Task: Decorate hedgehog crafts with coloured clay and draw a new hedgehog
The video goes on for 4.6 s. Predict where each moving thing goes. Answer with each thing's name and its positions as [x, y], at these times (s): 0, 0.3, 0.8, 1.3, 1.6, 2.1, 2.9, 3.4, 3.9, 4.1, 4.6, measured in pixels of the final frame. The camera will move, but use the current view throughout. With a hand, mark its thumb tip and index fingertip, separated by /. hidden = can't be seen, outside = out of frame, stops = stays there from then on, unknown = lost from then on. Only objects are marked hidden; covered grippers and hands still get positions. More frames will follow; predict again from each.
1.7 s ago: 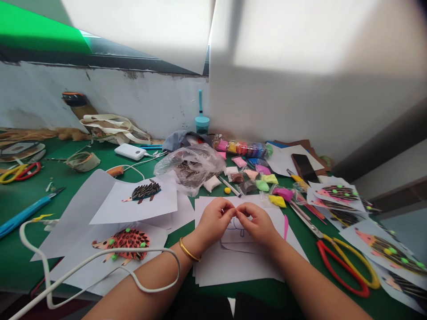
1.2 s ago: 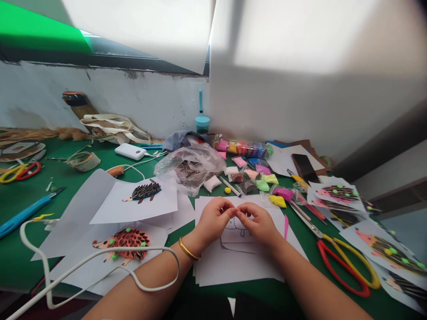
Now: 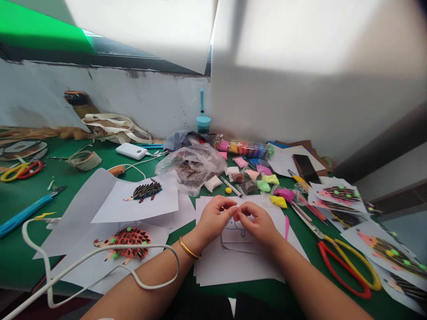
salmon pink clay piece: [236, 214] [236, 214] [235, 212] [236, 210] [236, 209] [235, 210] [233, 214] [233, 213] [234, 224] stops
left hand: [237, 208]/[237, 209] [234, 208]/[236, 213] [234, 207]/[236, 206] [235, 207]/[235, 206] [238, 207]/[234, 208] [239, 207]/[234, 208] [235, 208]/[233, 211] [236, 206]/[231, 200] [227, 226]/[231, 226] [228, 247]/[231, 245] [226, 244]/[233, 233]
right hand: [238, 213]/[236, 219] [239, 213]/[237, 218] [238, 211]/[237, 215] [239, 211]/[237, 215] [238, 209]/[237, 213] [239, 209]/[235, 211] [236, 214]/[231, 218] [237, 210]/[235, 208] [239, 220]/[235, 218] stops

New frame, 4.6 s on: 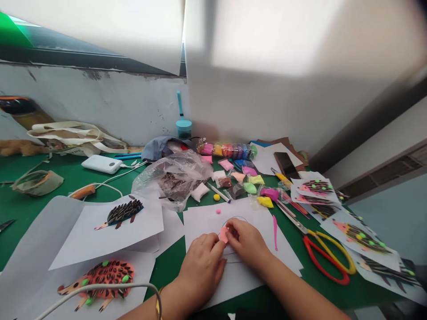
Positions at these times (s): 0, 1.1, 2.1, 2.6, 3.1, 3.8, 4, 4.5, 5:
pink plastic sculpting tool: [275, 232] [275, 232] [275, 232] [275, 232] [275, 232] [273, 221] [253, 232] [226, 235] [224, 236]
left hand: [219, 258]/[226, 245] [220, 261]/[228, 239] [221, 262]/[229, 238] [223, 262]/[228, 239] [220, 261]/[226, 242] [225, 270]/[229, 254] [227, 272]/[230, 254] stops
right hand: [230, 233]/[227, 231] [234, 237]/[223, 230] [232, 235]/[222, 231] [232, 236]/[222, 231] [243, 237]/[234, 230] [280, 230]/[274, 225] [257, 231]/[251, 232] [235, 235]/[229, 235] [231, 237]/[230, 238]

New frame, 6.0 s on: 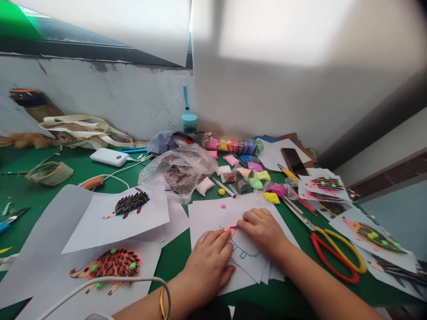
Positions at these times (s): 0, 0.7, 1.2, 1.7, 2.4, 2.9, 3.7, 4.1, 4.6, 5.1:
left hand: [233, 267]/[235, 247] [230, 268]/[234, 239] [242, 276]/[236, 232] [243, 261]/[234, 230] [226, 249]/[231, 246] [225, 251]/[229, 248] [228, 242]/[228, 240] [226, 231]/[225, 236] [231, 236]/[235, 235] [229, 239]/[234, 235]

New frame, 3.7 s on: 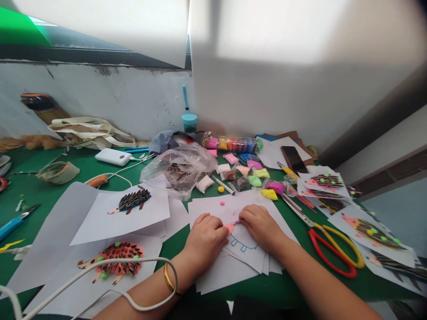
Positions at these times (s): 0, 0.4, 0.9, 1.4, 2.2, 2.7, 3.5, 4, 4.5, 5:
left hand: [226, 238]/[226, 235] [225, 227]/[223, 231] [229, 232]/[233, 230] [228, 234]/[233, 231] [226, 233]/[231, 232] [228, 233]/[235, 228] [227, 236]/[234, 228] [227, 236]/[234, 227] [226, 236]/[234, 227] [227, 239]/[234, 227]

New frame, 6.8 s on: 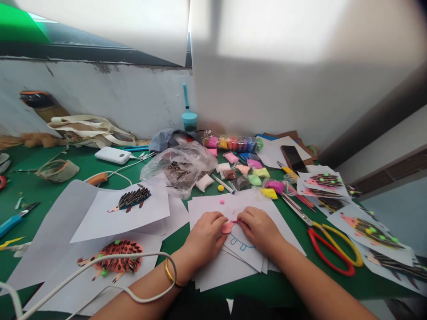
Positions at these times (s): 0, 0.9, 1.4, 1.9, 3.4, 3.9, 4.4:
pink plastic sculpting tool: [235, 221] [236, 218] [242, 224] [233, 213] [240, 215] [239, 228] [241, 226]
paper with blue hedgehog outline: [239, 237] [243, 232] [243, 234] [242, 224] stops
left hand: [225, 233]/[230, 222] [227, 239]/[231, 231] [234, 256]/[235, 236] [236, 259]/[235, 232] [216, 213]/[217, 209] [230, 242]/[236, 234] [229, 242]/[237, 233]
right hand: [240, 220]/[239, 223] [248, 218]/[239, 218] [254, 226]/[245, 225] [242, 214]/[235, 214] [248, 219]/[242, 219] [249, 234]/[238, 230] [251, 234]/[241, 229]

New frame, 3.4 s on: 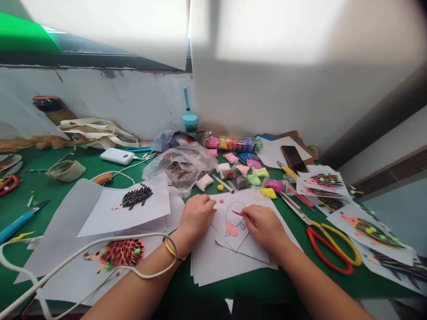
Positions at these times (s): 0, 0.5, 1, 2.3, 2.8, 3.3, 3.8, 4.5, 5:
pink plastic sculpting tool: [239, 213] [237, 226] [240, 225] [240, 225] [241, 225] [242, 226] [243, 227] [238, 227] [238, 229]
left hand: [215, 211]/[217, 208] [228, 240]/[235, 232] [228, 240]/[235, 231] [226, 239]/[234, 229] [230, 240]/[237, 231] [229, 240]/[237, 232] [228, 241]/[236, 232] [225, 239]/[235, 231] [225, 239]/[235, 231]
right hand: [246, 217]/[241, 217] [247, 232]/[237, 228] [249, 232]/[239, 227] [248, 230]/[239, 226] [248, 229]/[239, 225] [250, 231]/[242, 229] [250, 230]/[242, 227] [247, 231]/[239, 229] [247, 233]/[238, 230]

